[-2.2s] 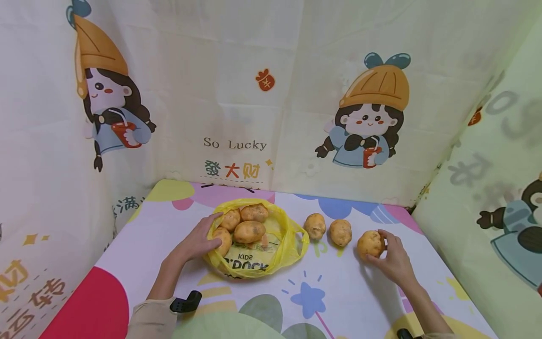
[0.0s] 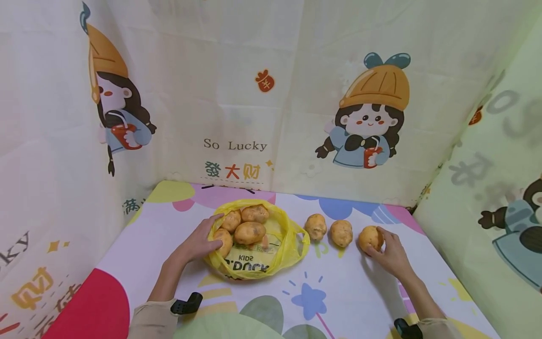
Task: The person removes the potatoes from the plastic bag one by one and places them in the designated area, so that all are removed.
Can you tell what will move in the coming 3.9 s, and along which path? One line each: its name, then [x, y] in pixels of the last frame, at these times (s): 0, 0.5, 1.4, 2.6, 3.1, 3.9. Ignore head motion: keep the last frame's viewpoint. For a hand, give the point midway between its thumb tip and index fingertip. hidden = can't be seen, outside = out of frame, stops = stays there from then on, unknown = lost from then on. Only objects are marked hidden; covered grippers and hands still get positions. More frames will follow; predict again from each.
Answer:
right hand: [374, 241] [376, 240] [356, 230] [323, 232] [313, 235] [288, 237]

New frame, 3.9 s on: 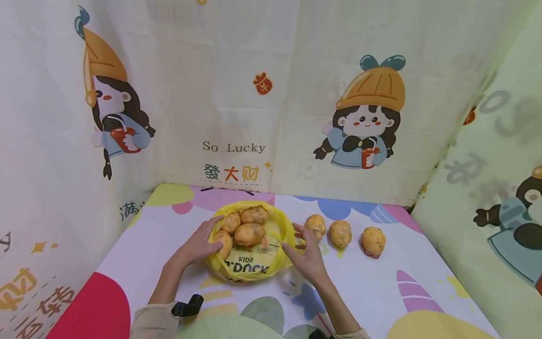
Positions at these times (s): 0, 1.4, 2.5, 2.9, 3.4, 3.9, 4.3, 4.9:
smooth oval potato: [249, 234] [249, 234] [249, 234] [249, 236] [247, 237] [249, 238] [252, 238] [258, 247]
right hand: [288, 237] [261, 237] [251, 232] [249, 233] [246, 236] [247, 237] [251, 237] [258, 247]

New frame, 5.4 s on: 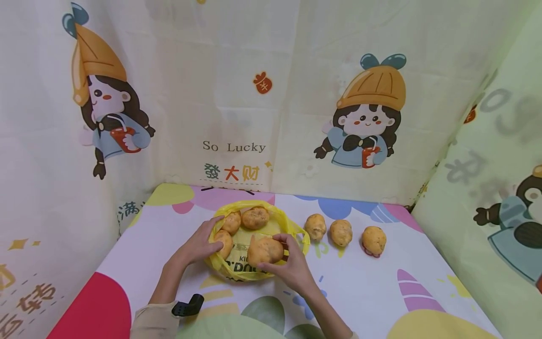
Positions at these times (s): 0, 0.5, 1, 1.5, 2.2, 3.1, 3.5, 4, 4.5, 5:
smooth oval potato: [265, 252] [274, 258] [285, 260] [297, 261] [307, 264] [316, 263] [318, 260] [319, 258] stops
right hand: [266, 253] [274, 258] [290, 263] [303, 265] [315, 267] [324, 260] [325, 256] [325, 252] [325, 248] [321, 241]

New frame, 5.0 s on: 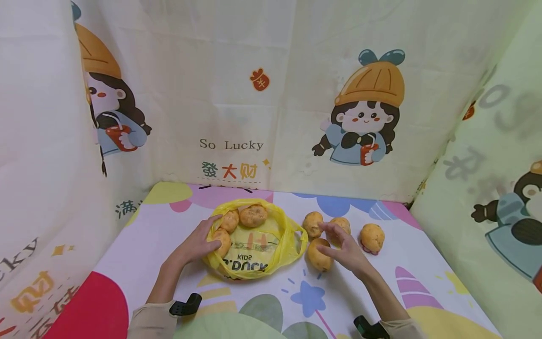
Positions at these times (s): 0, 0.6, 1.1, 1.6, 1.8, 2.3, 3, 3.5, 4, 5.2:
right hand: [319, 239] [297, 235] [280, 230] [263, 226] [260, 225] [254, 225] [256, 219] stops

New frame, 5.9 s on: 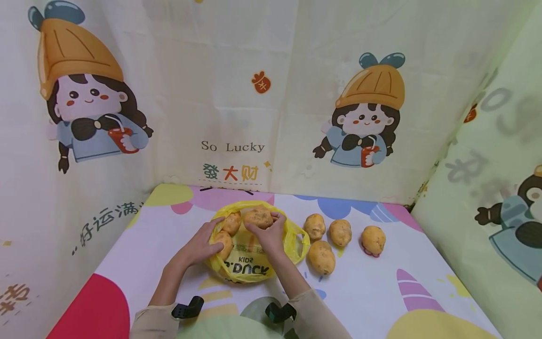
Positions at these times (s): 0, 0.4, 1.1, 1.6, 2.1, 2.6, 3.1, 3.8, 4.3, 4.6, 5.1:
bumpy blotched potato: [257, 219] [259, 224] [261, 234] [267, 238] [277, 243] [290, 246] [302, 249] [322, 254] [332, 254] [342, 254] [350, 256]
right hand: [258, 219] [259, 224] [260, 237] [266, 243] [275, 248] [289, 252] [302, 255] [323, 261] [334, 261] [343, 260] [351, 262]

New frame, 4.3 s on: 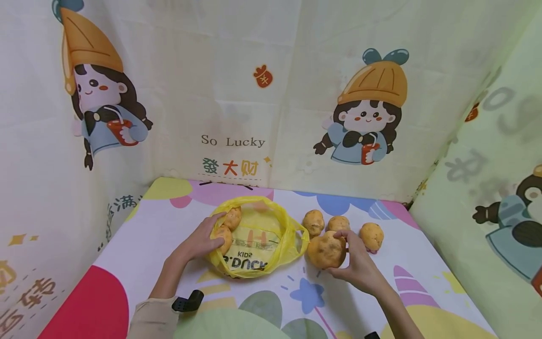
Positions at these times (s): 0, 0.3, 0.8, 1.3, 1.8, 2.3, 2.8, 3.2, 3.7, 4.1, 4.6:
bumpy blotched potato: [331, 250] [341, 251] [349, 253] [345, 256] stops
right hand: [332, 257] [342, 256] [349, 259] [348, 261] [343, 257] [343, 254] [333, 249] [319, 247] [297, 248] [278, 248] [256, 250]

